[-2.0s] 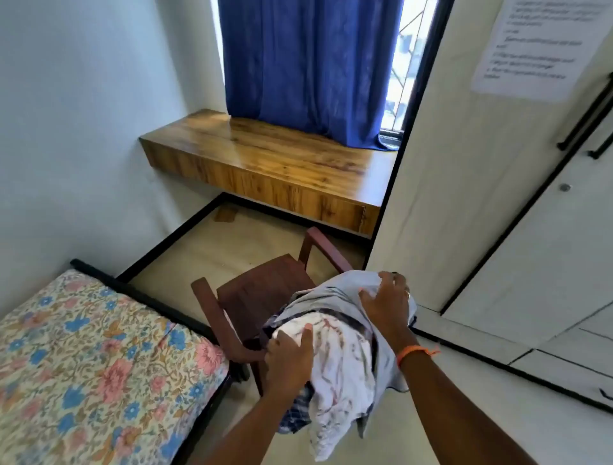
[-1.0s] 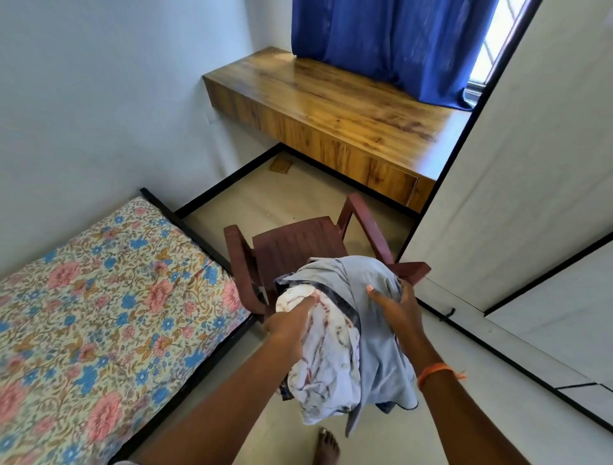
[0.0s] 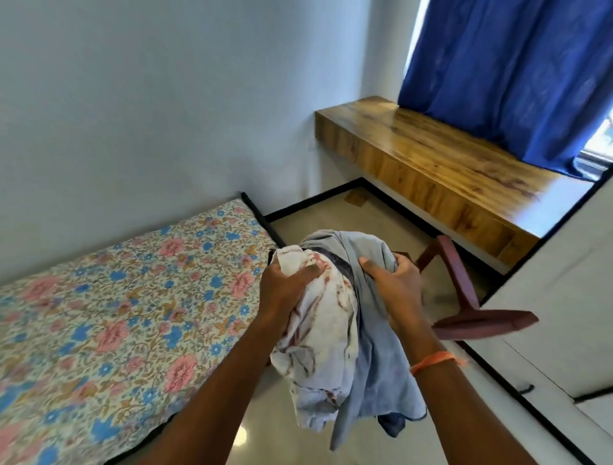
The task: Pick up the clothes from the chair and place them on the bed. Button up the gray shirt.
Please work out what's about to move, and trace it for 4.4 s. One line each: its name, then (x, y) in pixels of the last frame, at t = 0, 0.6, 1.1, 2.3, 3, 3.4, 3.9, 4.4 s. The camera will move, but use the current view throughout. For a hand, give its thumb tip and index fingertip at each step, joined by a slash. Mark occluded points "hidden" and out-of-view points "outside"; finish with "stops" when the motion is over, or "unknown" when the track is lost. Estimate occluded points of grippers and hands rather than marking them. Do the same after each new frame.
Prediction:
bunch of white and blue plaid clothes: (318, 336) (98, 390) outside outside outside stops
gray patterned shirt: (375, 331) (108, 359) outside outside outside outside outside outside
left hand: (319, 261)/(297, 258) (5, 328)/outside outside outside outside outside outside outside
right hand: (361, 258)/(379, 258) (66, 299)/(99, 289) outside outside outside outside outside outside

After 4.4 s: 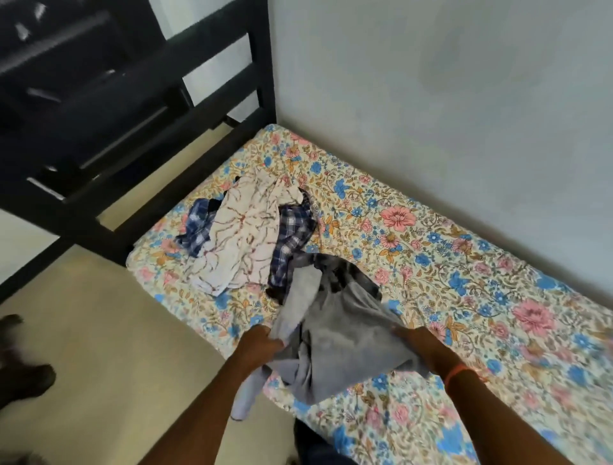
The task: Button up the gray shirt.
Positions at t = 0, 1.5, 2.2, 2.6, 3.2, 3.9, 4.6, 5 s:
gray patterned shirt: (335, 331) (355, 340) (390, 364) (382, 358) (407, 372) (394, 365) (404, 373) (397, 368)
left hand: (288, 345)/(275, 349) (375, 367)/(365, 365) (400, 376)/(398, 368) (394, 385)/(398, 388) (410, 383)/(403, 375) (415, 381)/(396, 378) (423, 365)/(428, 358) (426, 359)/(430, 358)
right hand: (388, 331)/(393, 342) (386, 354)/(393, 353) (422, 370)/(409, 367) (409, 340)/(410, 334) (429, 345)/(422, 341) (429, 371)/(431, 374) (437, 382)/(447, 377) (434, 377)/(435, 379)

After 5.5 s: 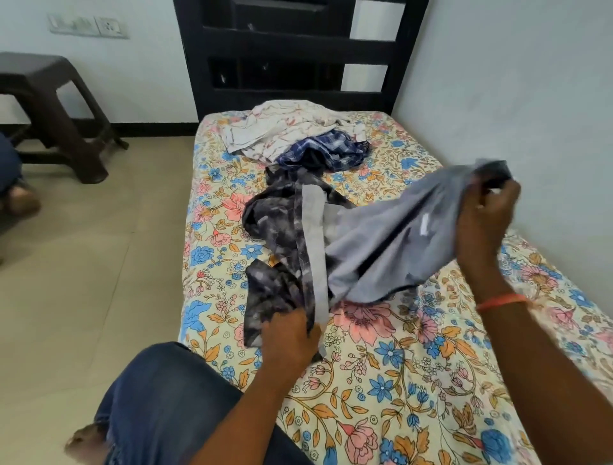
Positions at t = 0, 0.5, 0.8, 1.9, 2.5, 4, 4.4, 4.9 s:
gray patterned shirt: (330, 249) (320, 258) (319, 259) (323, 272) stops
left hand: (321, 319)/(307, 321) (353, 329)/(349, 316) (331, 331)/(339, 308) (341, 370)/(340, 377) (341, 363)/(346, 368) (348, 346)/(353, 351) (356, 352)/(357, 355) (341, 348)/(338, 364)
right hand: (472, 176)/(478, 179) (357, 311)/(357, 312) (360, 278)/(351, 289) (365, 401)/(366, 391) (391, 358)/(394, 355) (358, 364)/(354, 360) (357, 360)/(354, 365) (348, 361)/(349, 360)

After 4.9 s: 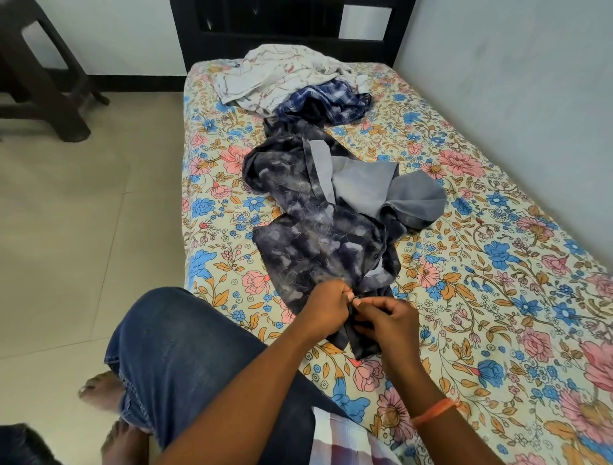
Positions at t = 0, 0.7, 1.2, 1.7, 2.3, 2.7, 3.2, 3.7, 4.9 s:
left hand: (349, 291)/(346, 306) (359, 294)/(359, 294) (359, 289)/(354, 296) (357, 293)/(351, 300) (372, 273)/(365, 272) (356, 284)/(361, 282) (362, 273)/(362, 277) (360, 276)/(364, 280) (356, 275)/(358, 290)
right hand: (357, 302)/(357, 301) (360, 307)/(364, 298) (358, 302)/(367, 295) (361, 305)/(366, 297) (372, 285)/(375, 278) (362, 293)/(369, 289) (373, 281)/(376, 273) (368, 282)/(382, 265) (363, 287)/(373, 278)

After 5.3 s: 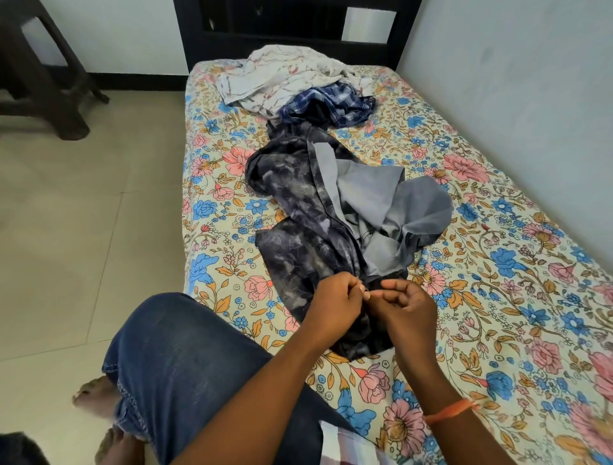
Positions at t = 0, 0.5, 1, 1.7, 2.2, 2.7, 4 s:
left hand: (358, 283)/(360, 293) (362, 282)/(369, 294) (363, 285)/(360, 302) (354, 259)/(351, 262) (348, 273)/(348, 273) (357, 266)/(363, 273) (358, 269)/(364, 269)
right hand: (366, 294)/(381, 286) (367, 292)/(374, 285) (372, 300)/(374, 295) (400, 284)/(399, 288) (396, 274)/(395, 277) (366, 272)/(367, 273) (366, 278)/(367, 279)

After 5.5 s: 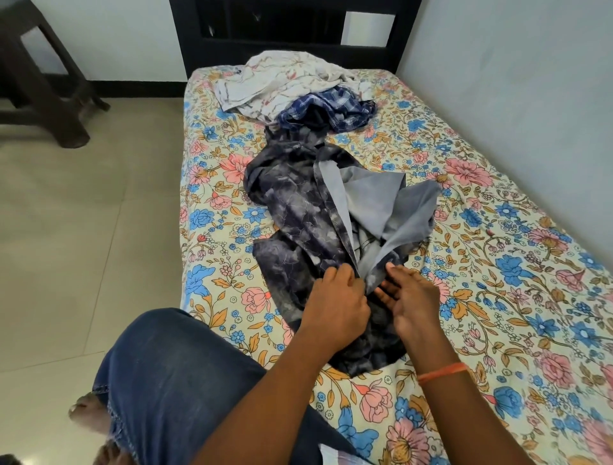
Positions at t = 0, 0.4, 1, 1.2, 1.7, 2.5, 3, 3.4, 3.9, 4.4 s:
left hand: (364, 294)/(356, 288) (339, 259)/(344, 258) (358, 250)/(360, 251) (364, 251)/(366, 255) (362, 267)/(365, 274) (358, 267)/(361, 274) (359, 268)/(365, 270) (355, 268)/(362, 273) (353, 268)/(360, 272) (360, 268)/(363, 279)
right hand: (385, 267)/(390, 268) (392, 263)/(387, 268) (369, 255)/(370, 256) (375, 258)/(376, 259) (374, 274)/(371, 276) (371, 264)/(371, 264) (374, 269)/(373, 265) (367, 276)/(365, 273) (363, 280)/(362, 274) (362, 288)/(356, 282)

